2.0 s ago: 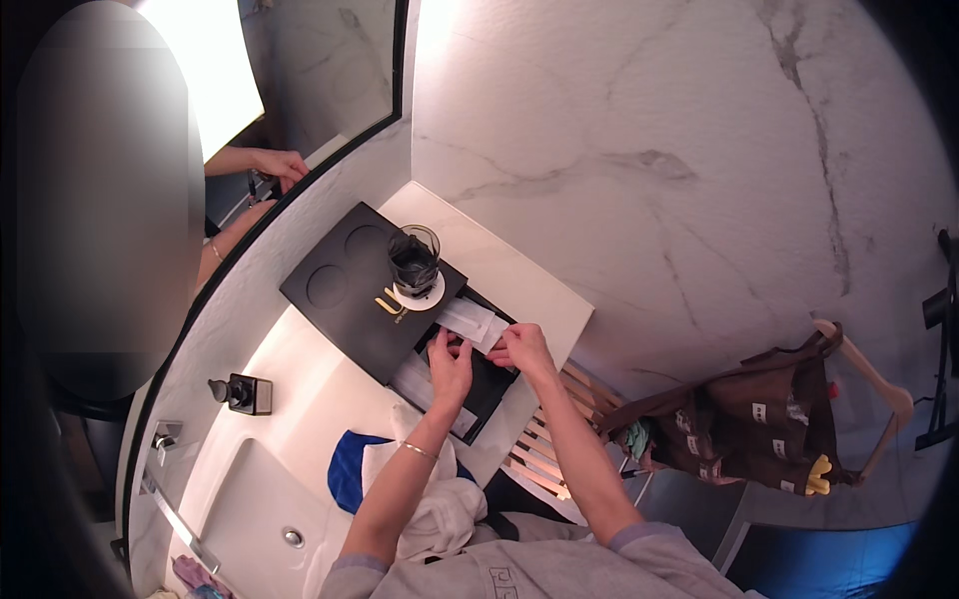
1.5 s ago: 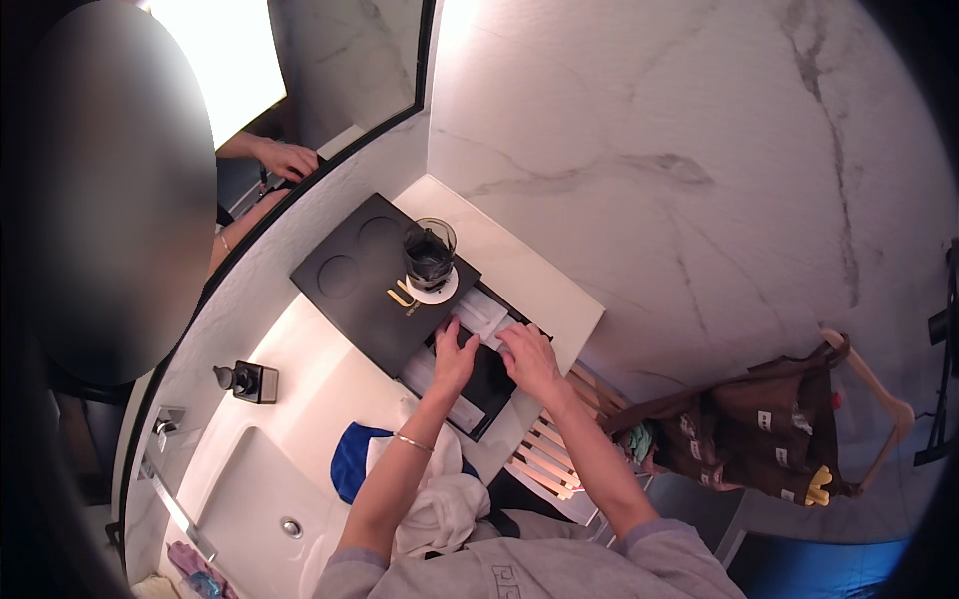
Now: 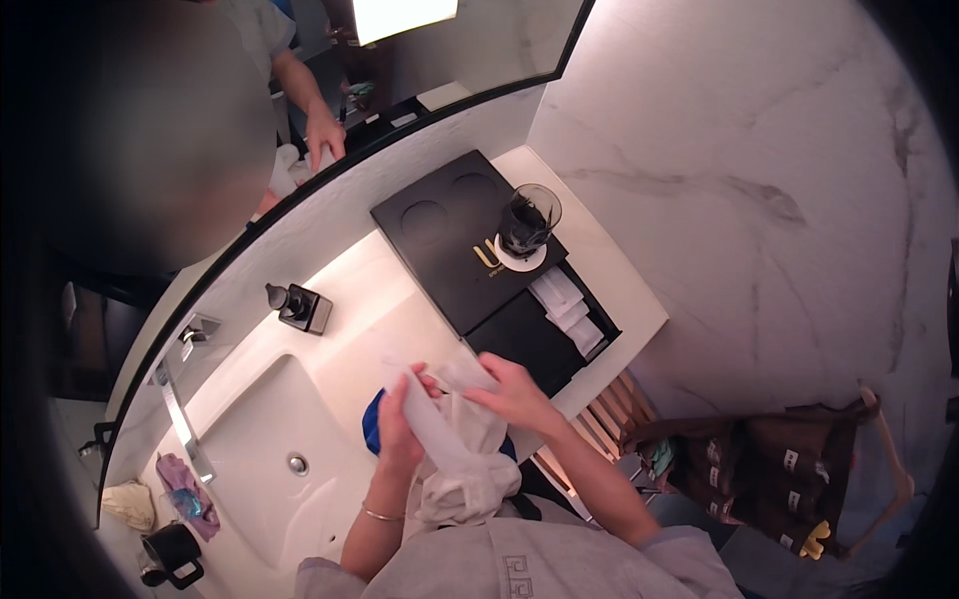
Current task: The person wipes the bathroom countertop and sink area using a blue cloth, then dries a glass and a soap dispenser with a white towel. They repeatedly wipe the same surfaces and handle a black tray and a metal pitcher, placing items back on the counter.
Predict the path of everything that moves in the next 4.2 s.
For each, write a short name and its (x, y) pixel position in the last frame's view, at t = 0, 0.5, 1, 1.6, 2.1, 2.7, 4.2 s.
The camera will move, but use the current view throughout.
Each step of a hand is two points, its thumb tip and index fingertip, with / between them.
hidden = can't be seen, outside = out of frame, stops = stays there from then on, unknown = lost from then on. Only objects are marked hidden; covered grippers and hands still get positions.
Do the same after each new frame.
blue cloth: (372, 424) (372, 424) (372, 424) (394, 420) (380, 402) (404, 461) (433, 422)
long white packet: (429, 422) (377, 406) (379, 420) (330, 419) (366, 419) (376, 404) (320, 342)
small white sachet: (466, 376) (395, 313) stops
left hand: (402, 376)/(420, 364) (358, 386)/(361, 371) (353, 396)/(371, 386) (284, 399)/(293, 385) (348, 413)/(356, 409) (348, 371)/(358, 381) (297, 319)/(316, 325)
right hand: (467, 385)/(476, 366) (460, 444)/(455, 424) (408, 447)/(413, 471) (415, 450)/(420, 435) (406, 401)/(402, 387) (385, 441)/(387, 439) (455, 379)/(456, 383)

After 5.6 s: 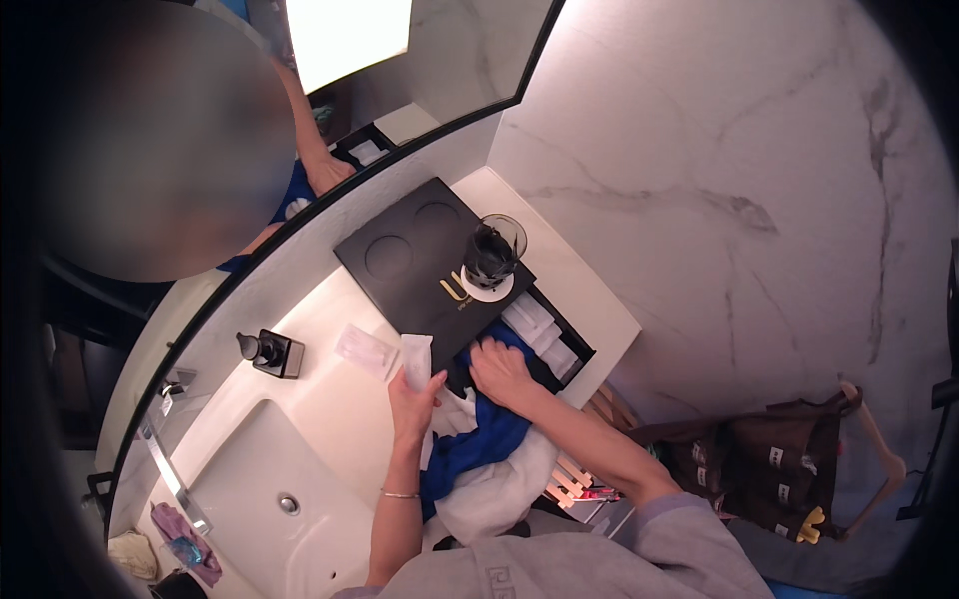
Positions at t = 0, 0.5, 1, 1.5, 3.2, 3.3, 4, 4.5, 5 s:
blue cloth: (482, 425) (481, 447) (463, 457) (463, 457) (400, 486) (399, 489) stops
long white packet: (420, 382) (409, 392) (496, 358) (498, 348) (343, 498) (336, 496) (372, 528) (395, 547) (283, 523)
left hand: (446, 372)/(434, 368) (442, 391)/(434, 385) (515, 367)/(508, 357) (525, 325)/(522, 317) (371, 477)/(366, 473) (361, 475)/(358, 473) (446, 537)/(438, 508) (414, 538)/(409, 512) (279, 497)/(285, 471)
right hand: (481, 369)/(480, 347) (472, 415)/(473, 394) (542, 372)/(545, 351) (526, 348)/(536, 341) (385, 432)/(383, 417) (386, 440)/(383, 425) (318, 524)/(307, 519) (323, 469)/(326, 465) (348, 526)/(364, 535)

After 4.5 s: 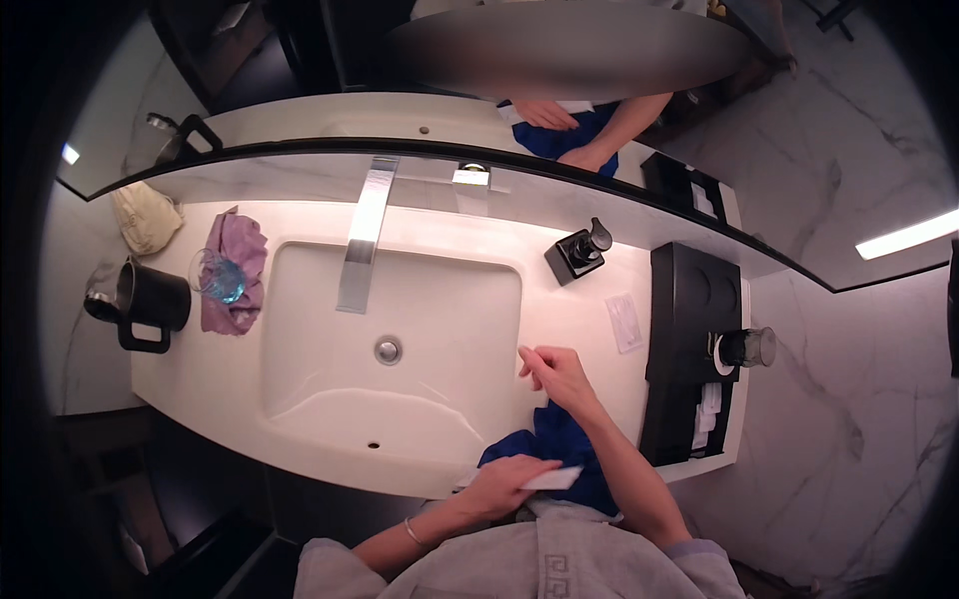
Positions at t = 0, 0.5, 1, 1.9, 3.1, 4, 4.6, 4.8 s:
blue cloth: (556, 445) (556, 445) (556, 445) (556, 445) (556, 445) (619, 454) (579, 523) (466, 513)
white towel: (611, 497) (611, 497) (611, 497) (611, 497) (611, 497) (621, 505) (576, 577) (525, 580)
long white packet: (536, 479) (529, 394) (635, 438) (682, 468) (703, 420) stops
small white sachet: (623, 322) (623, 322) (623, 322) (623, 322) (623, 322) (603, 347) (537, 524) (408, 520)
left hand: (534, 481)/(555, 459) (501, 360)/(515, 343) (559, 368)/(593, 384) (671, 417)/(673, 413) (618, 381)/(636, 346) (604, 374)/(613, 350) (529, 548)/(550, 533) (441, 531)/(439, 503)
right hand: (518, 367)/(511, 364) (538, 435)/(527, 451) (631, 458)/(612, 458) (670, 497)/(667, 483) (730, 378)/(742, 358) (644, 494)/(647, 467) (610, 569)/(608, 532) (585, 572)/(587, 557)

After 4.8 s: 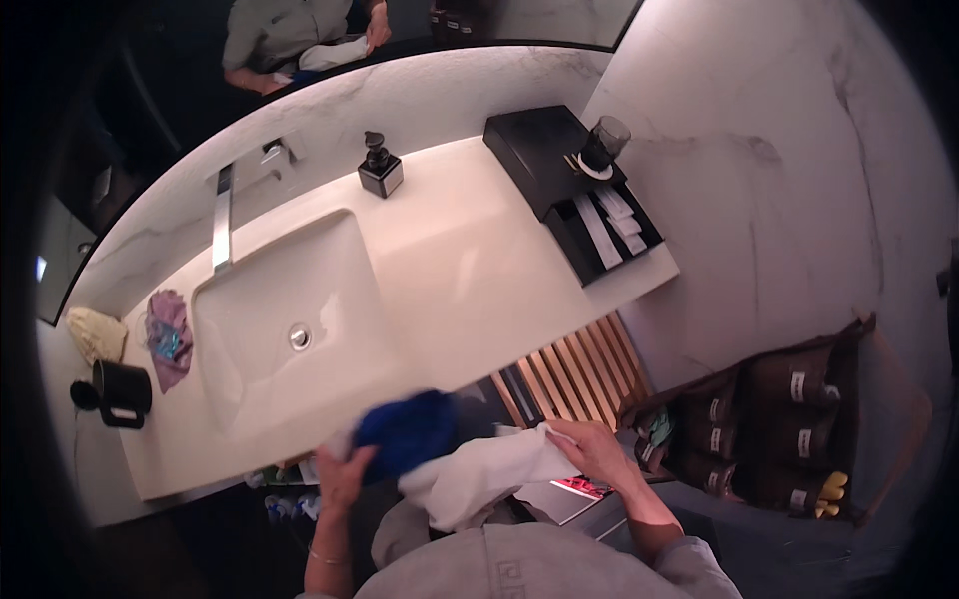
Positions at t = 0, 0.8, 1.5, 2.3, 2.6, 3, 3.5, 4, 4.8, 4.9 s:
blue cloth: (405, 434) (372, 535) (479, 502) (590, 390) (570, 374) (565, 367) (581, 345) (491, 312) (467, 187) (489, 179)
white towel: (487, 473) (470, 575) (539, 524) (826, 445) (835, 453) stops
small white sachet: (336, 448) (409, 457) (491, 460) (545, 333) (550, 311) (535, 311) (523, 298) (370, 251) (445, 165) (483, 159)
left hand: (376, 453)/(365, 426) (456, 572)/(462, 528) (505, 481)/(511, 471) (558, 352)/(561, 345) (562, 333)/(560, 326) (547, 328)/(545, 320) (543, 312)/(546, 309) (381, 250)/(396, 249) (468, 178)/(454, 173) (497, 171)/(482, 158)
right hand: (553, 438)/(545, 421) (495, 558)/(473, 553) (547, 546)/(552, 527) (812, 449)/(817, 440) (808, 413)/(816, 395) (802, 403)/(799, 385) (784, 388)/(793, 364) (504, 297)/(514, 270) (547, 222)/(564, 226) (547, 222)/(564, 227)

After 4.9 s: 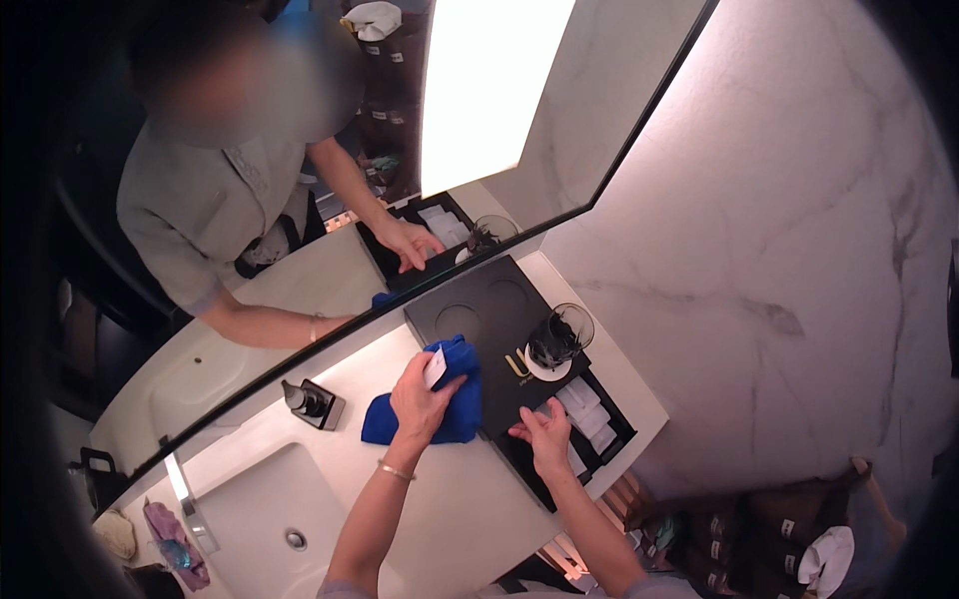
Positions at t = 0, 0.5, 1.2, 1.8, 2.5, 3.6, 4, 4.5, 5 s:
blue cloth: (447, 398) (465, 340) (464, 480) (436, 516) (475, 512) (546, 493) (555, 506) (480, 563) (480, 563)
long white packet: (572, 455) (572, 455) (552, 425) (541, 478) (404, 519) (482, 452) (476, 462) (508, 489) (552, 444)
small white sachet: (435, 368) (480, 305) (436, 486) (492, 502) (359, 499) hidden hidden (440, 449) (558, 481)
left hand: (455, 374)/(433, 359) (478, 319)/(467, 305) (469, 502)/(448, 474) (513, 511)/(510, 503) (380, 494)/(391, 495) (501, 436)/(491, 431) (485, 434)/(477, 431) (469, 442)/(487, 440) (532, 479)/(562, 448)
right hand: (523, 409)/(543, 395) (522, 411)/(541, 399) (559, 454)/(562, 432) (563, 519)/(564, 517) (496, 525)/(502, 503) (522, 453)/(533, 434) (523, 485)/(532, 467) (539, 510)/(531, 518) (588, 456)/(594, 454)

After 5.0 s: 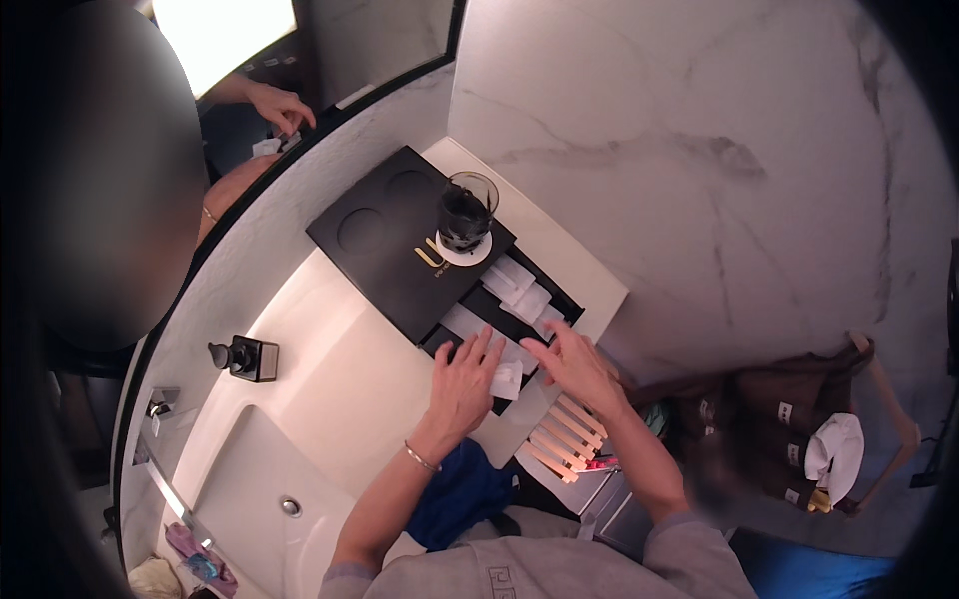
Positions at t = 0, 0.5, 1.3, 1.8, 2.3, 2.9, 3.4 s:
white towel: (835, 454) (835, 454) (835, 454) (835, 454) (833, 444) (819, 498) (819, 498)
long white packet: (489, 338) (506, 318) (509, 327) stops
small white sachet: (506, 379) (490, 351) (473, 391) hidden hidden hidden hidden
left hand: (479, 383)/(502, 341) (470, 350)/(486, 313) (439, 373)/(468, 368) (405, 505)/(408, 497) (380, 495)/(386, 486) (404, 568)/(401, 564) (302, 598)/(301, 598)
right hand: (534, 345)/(543, 341) (524, 362)/(525, 354) (486, 400)/(489, 402) (573, 555)/(572, 547) (849, 439)/(852, 432) (754, 412)/(767, 391) (277, 445)/(267, 423)

